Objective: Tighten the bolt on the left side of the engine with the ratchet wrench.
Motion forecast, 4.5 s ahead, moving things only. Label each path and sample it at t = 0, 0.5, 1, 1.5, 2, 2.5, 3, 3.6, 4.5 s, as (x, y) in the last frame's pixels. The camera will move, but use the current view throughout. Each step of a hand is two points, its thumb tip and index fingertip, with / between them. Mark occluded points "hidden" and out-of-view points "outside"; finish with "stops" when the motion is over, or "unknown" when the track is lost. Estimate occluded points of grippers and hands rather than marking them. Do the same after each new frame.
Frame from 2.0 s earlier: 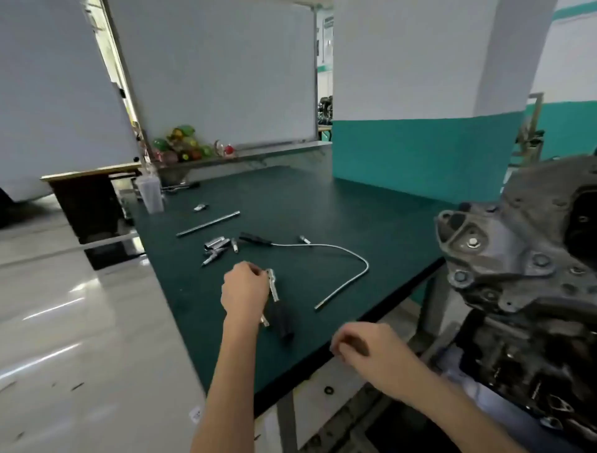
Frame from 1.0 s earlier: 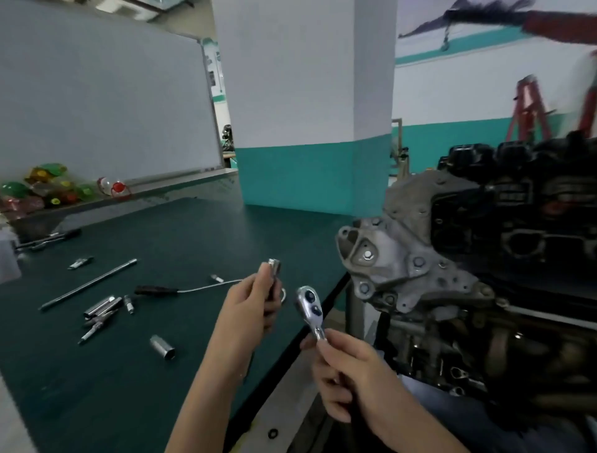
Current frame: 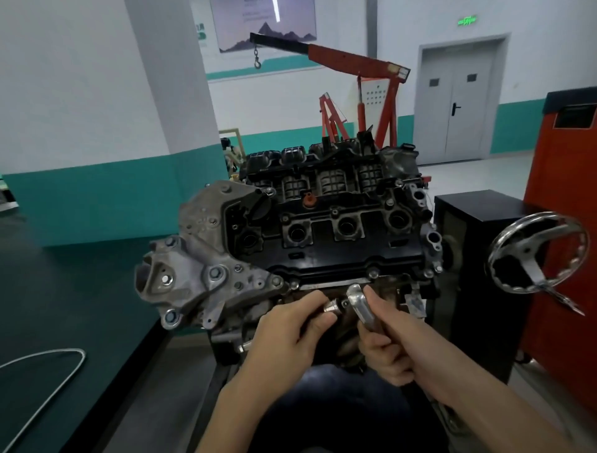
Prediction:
chrome ratchet wrench with black handle: (392, 348) (396, 364) (400, 378) (386, 375) hidden hidden hidden (446, 365) (446, 368)
chrome extension bar: (289, 327) (294, 339) (293, 351) (299, 338) hidden hidden hidden (357, 302) (342, 320)
chrome deep socket: outside outside outside outside outside hidden hidden (290, 312) (272, 342)
left hand: (335, 310)/(329, 318) (347, 321)/(338, 340) (352, 339)/(338, 340) (352, 316)/(340, 320) unknown
right hand: (363, 285)/(382, 342) (367, 297)/(395, 355) (375, 298)/(396, 362) (374, 299)/(391, 366) unknown

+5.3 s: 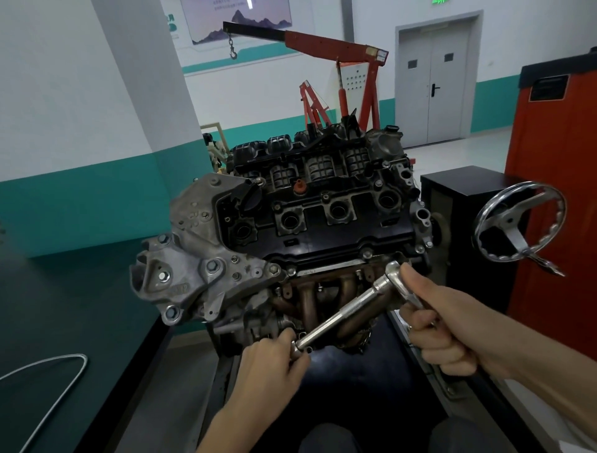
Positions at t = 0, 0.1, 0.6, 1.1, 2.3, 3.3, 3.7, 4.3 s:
chrome ratchet wrench with black handle: (438, 327) (443, 334) (431, 316) (313, 220) (264, 254) (289, 204) (244, 278) (280, 249)
chrome extension bar: (342, 315) (347, 325) (338, 296) (251, 191) hidden hidden hidden hidden
chrome deep socket: (293, 352) (298, 370) (260, 283) (230, 214) hidden hidden hidden hidden
left hand: (306, 343)/(295, 350) (320, 364)/(309, 373) (304, 339)/(300, 331) (218, 229)/(237, 204) (235, 200)/(233, 218) (245, 221)/(248, 232) (241, 212)/(239, 237) (236, 223)/(240, 233)
right hand: (400, 266)/(431, 316) (399, 267)/(432, 318) (397, 260)/(427, 319) (266, 162)/(301, 213) (239, 275)/(254, 280) (283, 212)/(295, 213) (227, 294)/(235, 293) (269, 262)/(281, 260)

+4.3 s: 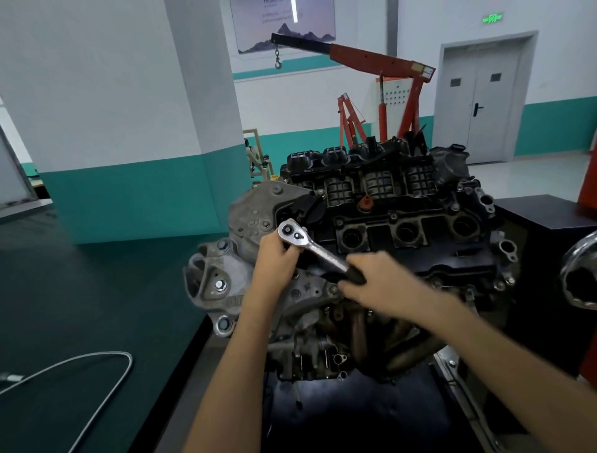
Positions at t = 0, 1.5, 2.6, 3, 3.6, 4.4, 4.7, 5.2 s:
chrome ratchet wrench with black handle: (350, 271) (346, 270) (347, 280) (332, 285) (361, 245) (356, 252) (305, 298) (336, 276)
left hand: (300, 236)/(301, 247) (295, 236)/(303, 243) (298, 238)/(312, 237) (292, 240)/(297, 244) (297, 235)/(303, 245) (292, 236)/(298, 242) (299, 236)/(306, 239) (293, 235)/(301, 238)
right hand: (336, 283)/(351, 283) (335, 282)/(348, 281) (341, 294)/(338, 288) (322, 302)/(328, 296) (363, 251)/(362, 243) (356, 260)/(356, 250) (294, 317)/(296, 303) (329, 292)/(335, 284)

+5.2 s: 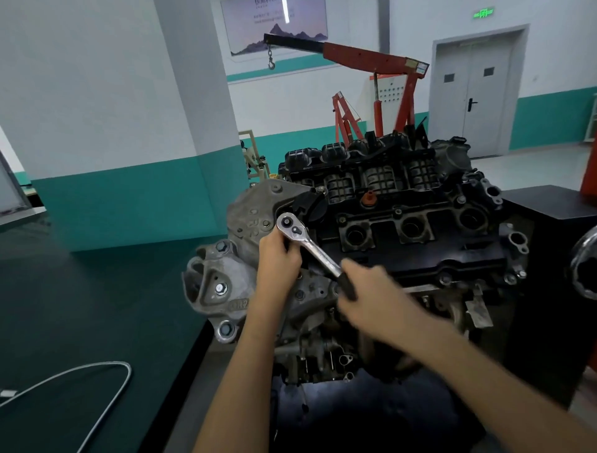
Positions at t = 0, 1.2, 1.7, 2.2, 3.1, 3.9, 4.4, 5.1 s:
chrome ratchet wrench with black handle: (341, 276) (371, 237) (321, 300) (348, 282) (314, 303) (304, 304) (353, 269) (357, 256)
left hand: (294, 235)/(303, 238) (306, 237)/(312, 243) (305, 233)/(300, 247) (293, 240)/(293, 249) (304, 237)/(310, 242) (304, 234)/(314, 235) (296, 237)/(305, 243) (297, 234)/(305, 238)
right hand: (335, 292)/(341, 283) (372, 242)/(355, 225) (311, 320)/(310, 306) (341, 301)/(347, 291) (302, 323)/(305, 311) (293, 324)/(297, 302) (352, 286)/(354, 273) (359, 265)/(359, 255)

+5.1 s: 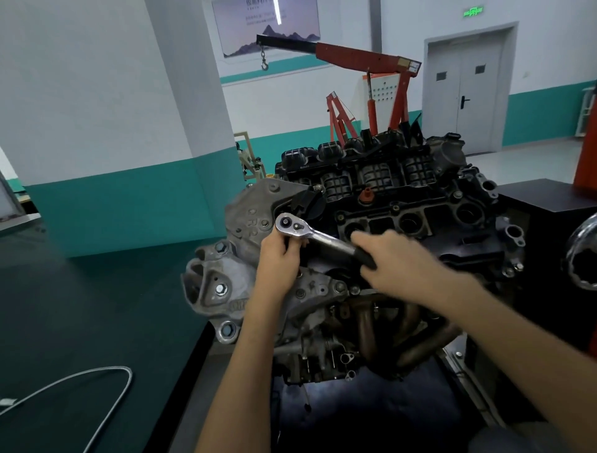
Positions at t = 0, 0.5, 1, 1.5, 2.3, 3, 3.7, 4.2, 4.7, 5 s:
chrome ratchet wrench with black handle: (356, 252) (361, 256) (315, 297) (358, 253) (347, 275) (350, 259) (360, 247) (360, 263) (316, 302) (360, 262)
left hand: (296, 232)/(304, 236) (306, 233)/(311, 229) (303, 235)/(308, 235) (294, 235)/(297, 228) (294, 236)/(300, 229) (292, 235)/(298, 227) (299, 235)/(307, 231) (305, 238)/(315, 233) (295, 246)/(308, 240) (305, 239)/(317, 235)
right hand: (359, 261)/(358, 251) (363, 269)/(353, 253) (305, 321)/(305, 304) (360, 263)/(356, 249) (344, 294)/(350, 281) (351, 272)/(353, 260) (364, 256)/(358, 244) (361, 278)/(352, 260) (304, 326)/(305, 310) (362, 276)/(353, 261)

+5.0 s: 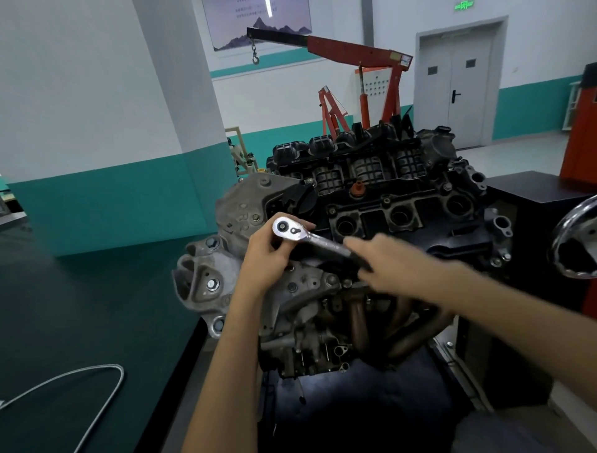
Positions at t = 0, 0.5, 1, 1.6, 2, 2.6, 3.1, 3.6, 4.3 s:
chrome ratchet wrench with black handle: (352, 255) (306, 297) (353, 251) (361, 236) (306, 296) (336, 282) (365, 231) (313, 294) (313, 293)
right hand: (354, 269)/(344, 254) (293, 321)/(294, 298) (356, 260)/(348, 244) (365, 245)/(354, 229) (294, 318)/(296, 294) (331, 302)/(334, 288) (371, 241)/(357, 225) (304, 316)/(303, 295) (307, 315)/(304, 298)

